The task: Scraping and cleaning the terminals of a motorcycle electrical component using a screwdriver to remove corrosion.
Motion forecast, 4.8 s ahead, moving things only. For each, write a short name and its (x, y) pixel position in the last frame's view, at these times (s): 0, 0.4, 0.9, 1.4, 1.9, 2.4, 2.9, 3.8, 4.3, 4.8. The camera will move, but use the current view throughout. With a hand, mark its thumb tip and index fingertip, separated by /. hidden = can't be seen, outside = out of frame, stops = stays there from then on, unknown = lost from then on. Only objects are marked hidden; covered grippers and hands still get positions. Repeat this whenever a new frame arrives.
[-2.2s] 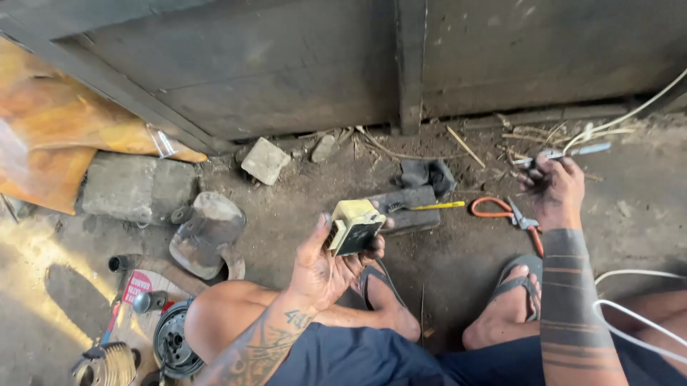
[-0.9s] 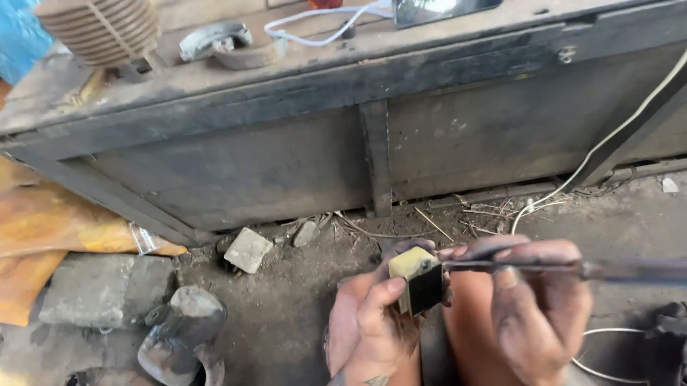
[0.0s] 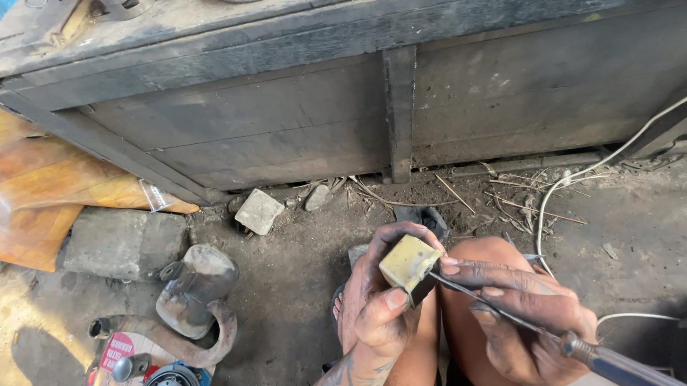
yellowish plastic electrical module with black face: (410, 268) (413, 273) (411, 274) (408, 276) (407, 276) (404, 277) (405, 281) stops
screwdriver with dark blue handle: (569, 343) (569, 344) (556, 351) (549, 351) (553, 356) (556, 351) (549, 365) (557, 363) (558, 358) (555, 369)
left hand: (395, 296)/(420, 234) (407, 305)/(419, 238) (404, 305)/(416, 241) (402, 303)/(414, 245) (396, 302)/(412, 244) (393, 299)/(408, 244) (393, 305)/(409, 247) (396, 306)/(412, 250) stops
right hand: (480, 312)/(492, 296) (474, 320)/(491, 306) (462, 321)/(490, 309) (455, 318)/(478, 313) (465, 323)/(486, 311) (462, 319)/(487, 311) (458, 330)/(485, 323) (467, 332)/(494, 322) (462, 331)/(487, 327) (460, 339)/(489, 326)

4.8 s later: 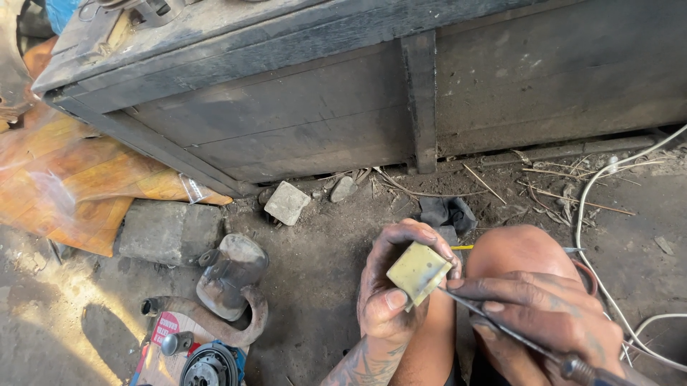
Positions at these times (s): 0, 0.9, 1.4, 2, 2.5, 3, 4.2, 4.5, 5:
yellowish plastic electrical module with black face: (419, 272) (420, 272) (419, 269) (421, 266) (419, 266) (416, 276) (432, 266) stops
screwdriver with dark blue handle: (571, 366) (560, 373) (545, 376) (534, 372) (587, 336) (565, 323) (560, 341) (563, 344) (563, 347)
left hand: (404, 294)/(427, 240) (404, 293)/(429, 239) (402, 289)/(427, 235) (405, 288)/(428, 234) (393, 273)/(428, 228) (385, 279)/(436, 245) (400, 262)/(450, 232) stops
right hand: (472, 331)/(501, 319) (467, 332)/(493, 319) (466, 326)/(492, 321) (467, 322)/(492, 320) (559, 335)/(572, 315) (553, 310)/(517, 298) (465, 307)/(480, 290) (464, 307)/(485, 294) (469, 312)/(483, 296)

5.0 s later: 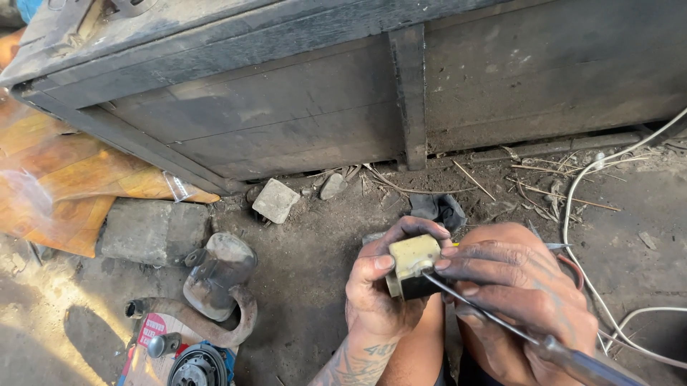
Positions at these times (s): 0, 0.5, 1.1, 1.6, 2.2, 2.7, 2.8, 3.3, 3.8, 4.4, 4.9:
screwdriver with dark blue handle: (545, 347) (537, 349) (547, 345) (535, 358) (524, 352) (522, 349) (520, 347) (520, 344) (520, 347) (546, 345) (551, 330)
left hand: (383, 261)/(433, 231) (383, 259)/(433, 229) (385, 255)/(436, 230) (389, 249)/(445, 234) (386, 247)/(440, 229) (383, 245)/(426, 225) (385, 245)/(436, 226) (384, 244)/(431, 223) (384, 245)/(436, 225) (393, 258)/(440, 231) (397, 247)/(444, 228)
right hand: (452, 312)/(466, 296) (445, 310)/(463, 293) (447, 304)/(467, 293) (442, 304)/(460, 297) (438, 306)/(451, 293) (436, 302)/(455, 292) (434, 301)/(450, 290) (436, 303)/(453, 290) (435, 298)/(450, 289) (472, 313)/(481, 291) (488, 285)/(492, 276)

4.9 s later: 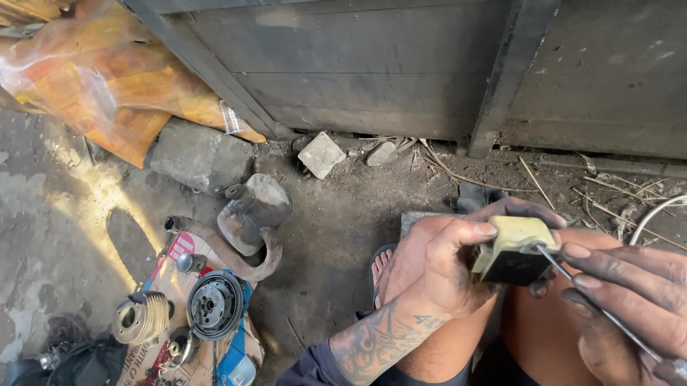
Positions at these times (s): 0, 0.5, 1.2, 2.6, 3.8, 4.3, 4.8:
yellowish plastic electrical module with black face: (516, 250) (515, 249) (516, 237) (520, 237) (527, 260) (522, 262) (529, 261)
screwdriver with dark blue handle: (653, 356) (652, 358) (649, 333) (669, 327) outside (672, 384) outside
left hand: (487, 227)/(553, 218) (486, 231)/(544, 214) (493, 223)/(528, 198) (504, 235)/(531, 200) (554, 278)/(538, 264) (550, 279)/(558, 284) (552, 278)/(566, 284)
right hand: (578, 290)/(588, 283) (561, 300)/(582, 280) (557, 261)/(578, 258) (570, 259)/(593, 253) (590, 290)/(615, 282) (584, 301)/(604, 288) (587, 314)/(598, 295)

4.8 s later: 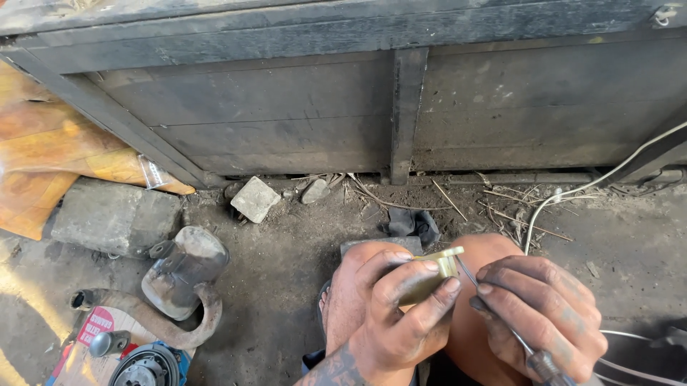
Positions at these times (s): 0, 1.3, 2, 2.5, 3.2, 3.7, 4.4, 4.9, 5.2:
yellowish plastic electrical module with black face: (432, 273) (438, 270) (446, 270) (439, 269) (429, 268) (428, 268) (394, 261) (230, 303) (170, 350)
screwdriver with dark blue handle: (540, 361) (540, 344) (592, 274) (568, 277) (570, 305) (571, 303) (618, 239) (584, 352) outside
left hand: (453, 284)/(457, 287) (453, 283)/(456, 282) (469, 299)/(431, 251) (417, 259)/(439, 232) (396, 238)/(439, 237) (398, 238)/(441, 239) (361, 244)/(400, 225) (186, 300)/(236, 264) (162, 384)/(158, 311)
right hand: (478, 309)/(483, 291) (471, 290)/(479, 283) (507, 272)/(512, 257) (492, 282)/(490, 270) (482, 286)/(488, 273) (485, 289)/(489, 273) (560, 247)/(563, 239) (471, 312)/(473, 289) (300, 325)/(251, 337)

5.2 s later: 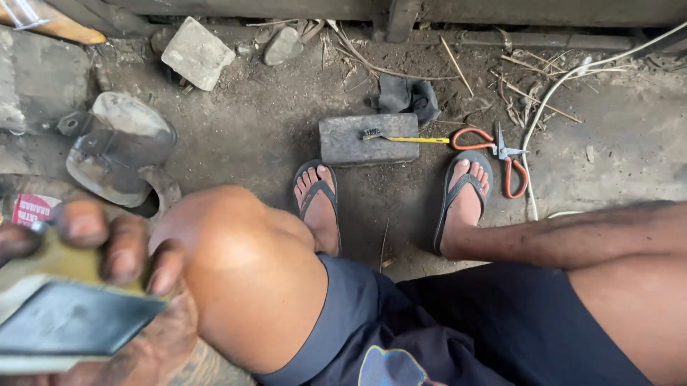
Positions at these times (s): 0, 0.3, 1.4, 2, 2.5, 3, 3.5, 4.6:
yellowish plastic electrical module with black face: (70, 306) (57, 343) (7, 325) (184, 167) (352, 154) (343, 144) (339, 142) (343, 138)
screwdriver with dark blue handle: (586, 276) (548, 297) (465, 217) (462, 202) (430, 209) (395, 202) (394, 203) (387, 171)
left hand: (70, 364)/(24, 247) outside outside (195, 182)/(183, 127) (356, 174)/(364, 140) (350, 162)/(352, 121) (349, 156)/(345, 122) (350, 152)/(344, 125)
right hand: (277, 219)/(213, 247) (452, 223)/(448, 222) (474, 205)/(470, 196) (469, 190)/(463, 184) (435, 190)/(433, 187) (398, 186)/(397, 182) (404, 196)/(397, 185) (384, 182)/(387, 165)

